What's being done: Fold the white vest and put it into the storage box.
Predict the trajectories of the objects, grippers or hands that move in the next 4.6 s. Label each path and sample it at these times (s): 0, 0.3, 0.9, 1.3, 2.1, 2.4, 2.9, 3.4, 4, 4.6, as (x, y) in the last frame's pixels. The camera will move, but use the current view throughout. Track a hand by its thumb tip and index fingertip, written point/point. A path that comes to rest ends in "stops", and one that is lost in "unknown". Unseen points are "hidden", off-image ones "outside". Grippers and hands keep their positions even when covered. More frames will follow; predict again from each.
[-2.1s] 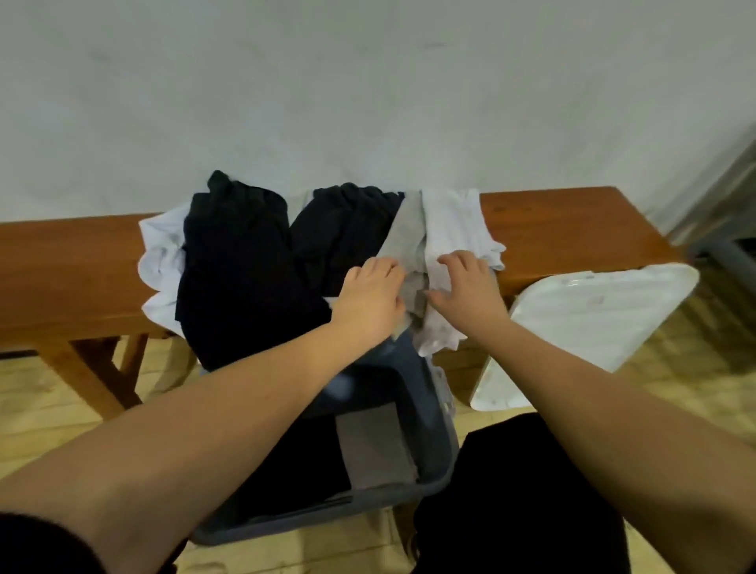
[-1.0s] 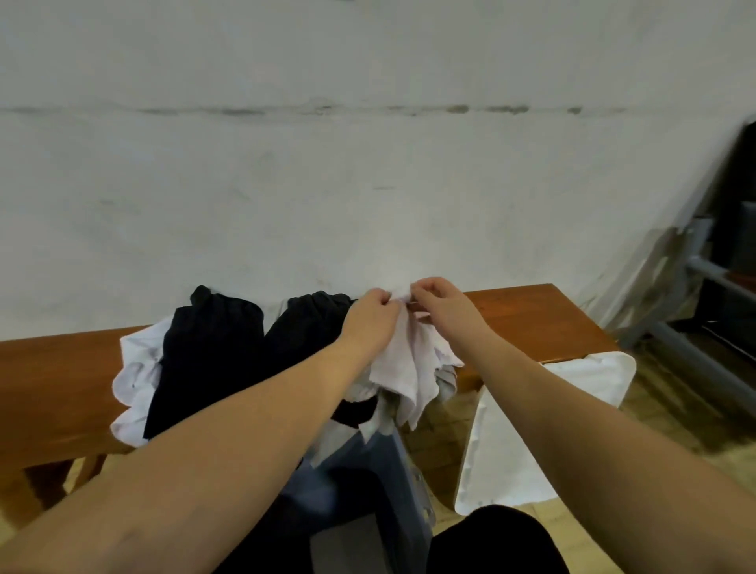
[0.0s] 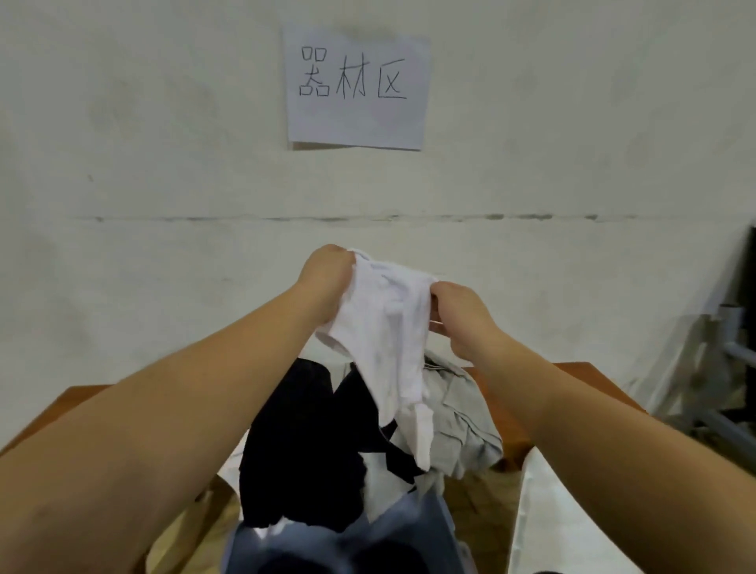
white vest: (384, 337) (370, 357) (344, 371) (378, 392) (337, 356) (366, 292) (347, 329) (355, 342) (322, 400) (315, 402)
left hand: (348, 258)/(353, 258) (323, 260)/(331, 266) (309, 292)/(311, 302) (366, 250)/(380, 244) (262, 215)/(265, 204) (228, 98)/(244, 93) (234, 133)/(236, 104) (182, 29)/(218, 71) (254, 220)/(253, 227) (311, 251)/(318, 255)
right hand: (432, 297)/(417, 301) (414, 263)/(411, 286) (416, 241)/(410, 241) (360, 236)/(353, 226) (424, 201)/(421, 215) (450, 32)/(428, 40) (423, 127)/(408, 110) (422, 114)/(406, 110) (387, 232)/(385, 223) (330, 238)/(328, 238)

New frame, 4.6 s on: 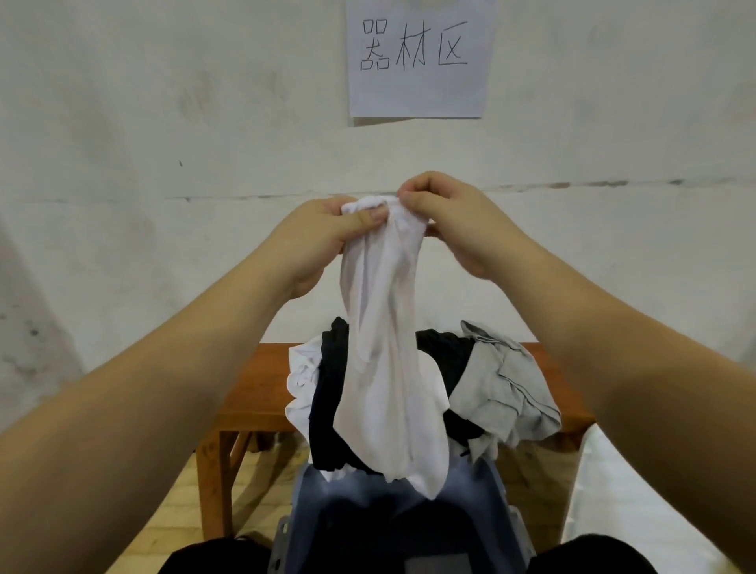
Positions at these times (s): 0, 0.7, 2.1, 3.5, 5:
white vest: (386, 349) (357, 351) (388, 356) (429, 383) (380, 410)
left hand: (384, 212)/(389, 216) (326, 192)/(336, 197) (379, 187)/(381, 188) (378, 317)/(372, 333) (230, 329)/(238, 313)
right hand: (401, 199)/(399, 199) (382, 377)/(394, 383) (413, 320)/(400, 316) (499, 219)/(479, 217) (518, 328)/(507, 313)

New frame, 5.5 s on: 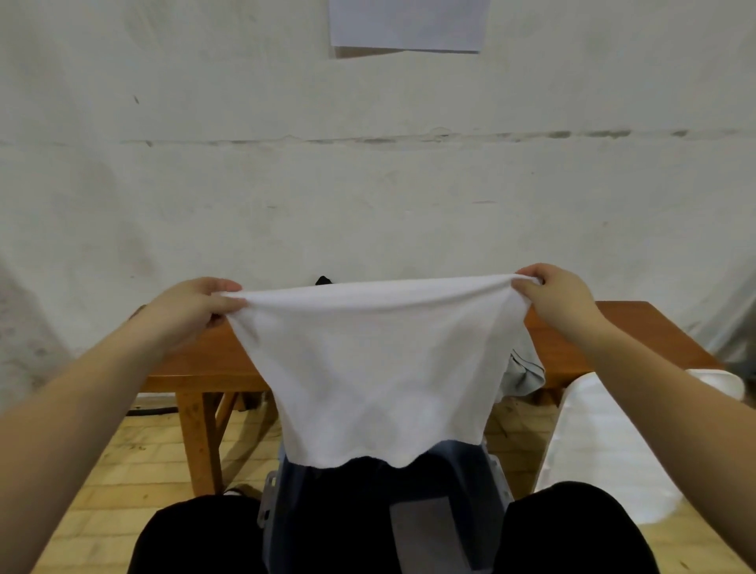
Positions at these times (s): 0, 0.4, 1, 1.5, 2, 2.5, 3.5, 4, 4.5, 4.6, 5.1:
white vest: (378, 365) (382, 345) (382, 389) (379, 368) (384, 357) (401, 343) (457, 353) (391, 316) (403, 279) (399, 279) (392, 335)
left hand: (241, 301)/(240, 291) (234, 265)/(238, 267) (245, 201)/(270, 200) (382, 211)/(405, 192) (374, 232)/(392, 257) (301, 286)/(306, 294) (393, 348)/(384, 359) (325, 236)/(336, 238) (352, 181)/(359, 183) (359, 191)/(364, 194) (350, 318)/(358, 318)
right hand: (520, 277)/(515, 275) (530, 266)/(529, 277) (476, 214)/(486, 214) (383, 232)/(393, 225) (384, 238)/(397, 228) (438, 235)/(448, 233) (474, 282)/(477, 282) (472, 241)/(490, 249) (464, 173)/(473, 177) (457, 188)/(463, 190) (439, 330)/(443, 329)

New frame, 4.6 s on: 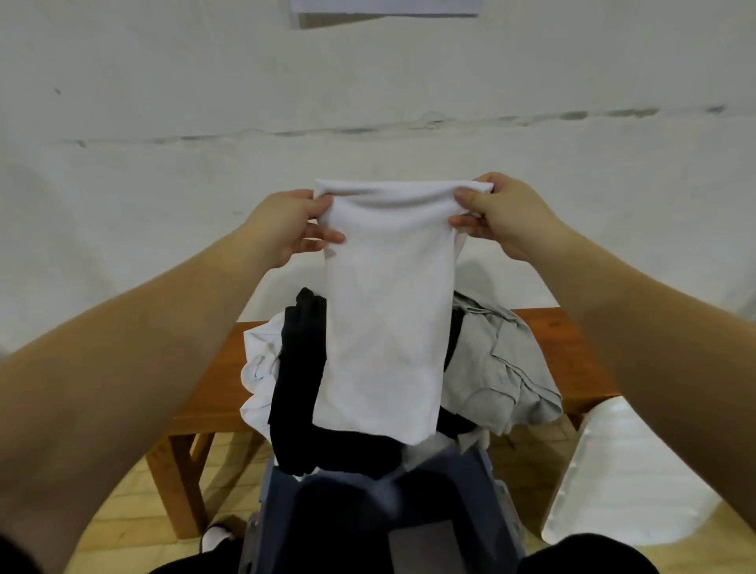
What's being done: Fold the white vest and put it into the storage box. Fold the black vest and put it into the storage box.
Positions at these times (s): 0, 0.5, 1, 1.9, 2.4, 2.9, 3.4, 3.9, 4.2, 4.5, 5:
white vest: (387, 308) (380, 368) (377, 383) (391, 484) (373, 549) (353, 527) (344, 560) (347, 552) outside stops
left hand: (332, 200)/(339, 203) (329, 356)/(340, 356) (332, 387)/(317, 386) (341, 439)/(344, 446) (331, 560)/(333, 558) (314, 552)/(310, 559) outside outside (335, 558)/(333, 568) (336, 507)/(340, 510) (316, 424)/(307, 388)
right hand: (456, 192)/(465, 195) (439, 364)/(443, 363) (418, 414)/(435, 407) (451, 471)/(440, 467) (425, 567)/outside (398, 542)/(404, 546) outside outside (388, 571)/outside (383, 508)/(380, 514) (346, 447)/(346, 397)

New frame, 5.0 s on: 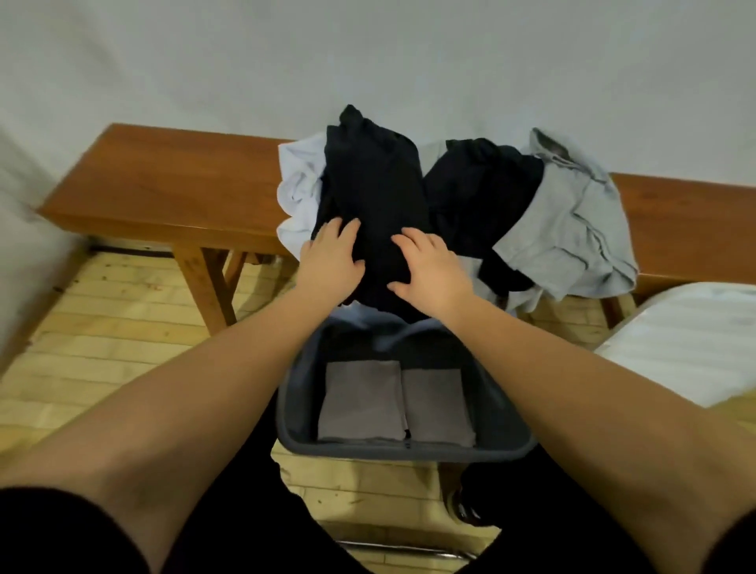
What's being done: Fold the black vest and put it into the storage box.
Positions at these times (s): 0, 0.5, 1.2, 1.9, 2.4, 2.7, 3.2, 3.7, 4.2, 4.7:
black vest: (372, 207) (372, 207) (396, 215) (401, 187) (373, 139) (366, 128) (369, 143) (437, 135) (406, 43) (376, 134)
left hand: (360, 256)/(353, 217) (355, 263)/(356, 241) (360, 208)/(366, 220) (353, 86)/(371, 91) outside outside outside outside unknown
right hand: (390, 285)/(395, 235) (406, 247)/(404, 241) (437, 148)/(447, 146) outside outside outside (535, 20)/(513, 61) outside outside outside

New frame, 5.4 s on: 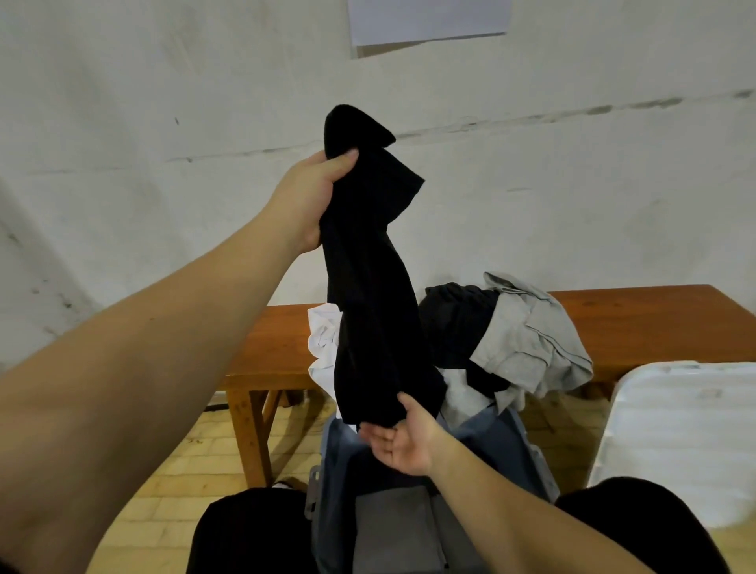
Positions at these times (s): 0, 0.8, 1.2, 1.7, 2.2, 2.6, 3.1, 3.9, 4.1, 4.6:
black vest: (372, 284) (406, 347) (419, 351) (400, 380) (392, 371) (420, 370) (404, 385) (378, 375) (388, 395) (404, 389)
left hand: (358, 157)/(368, 156) (352, 275)/(355, 279) (410, 273)/(416, 274) (326, 243)/(340, 238) (349, 269)/(349, 293) (444, 343)/(428, 315) (401, 291)/(410, 296) (346, 286)/(353, 293) (335, 296)/(336, 317) (292, 343)/(296, 337)
right hand: (394, 394)/(365, 422) (427, 275)/(429, 284) (406, 252)/(403, 256) (471, 363)/(469, 361) (477, 267)/(477, 267) (391, 205)/(386, 205) (420, 294)/(416, 297) (458, 354)/(450, 352) (482, 321)/(473, 319) (553, 284)/(543, 281)

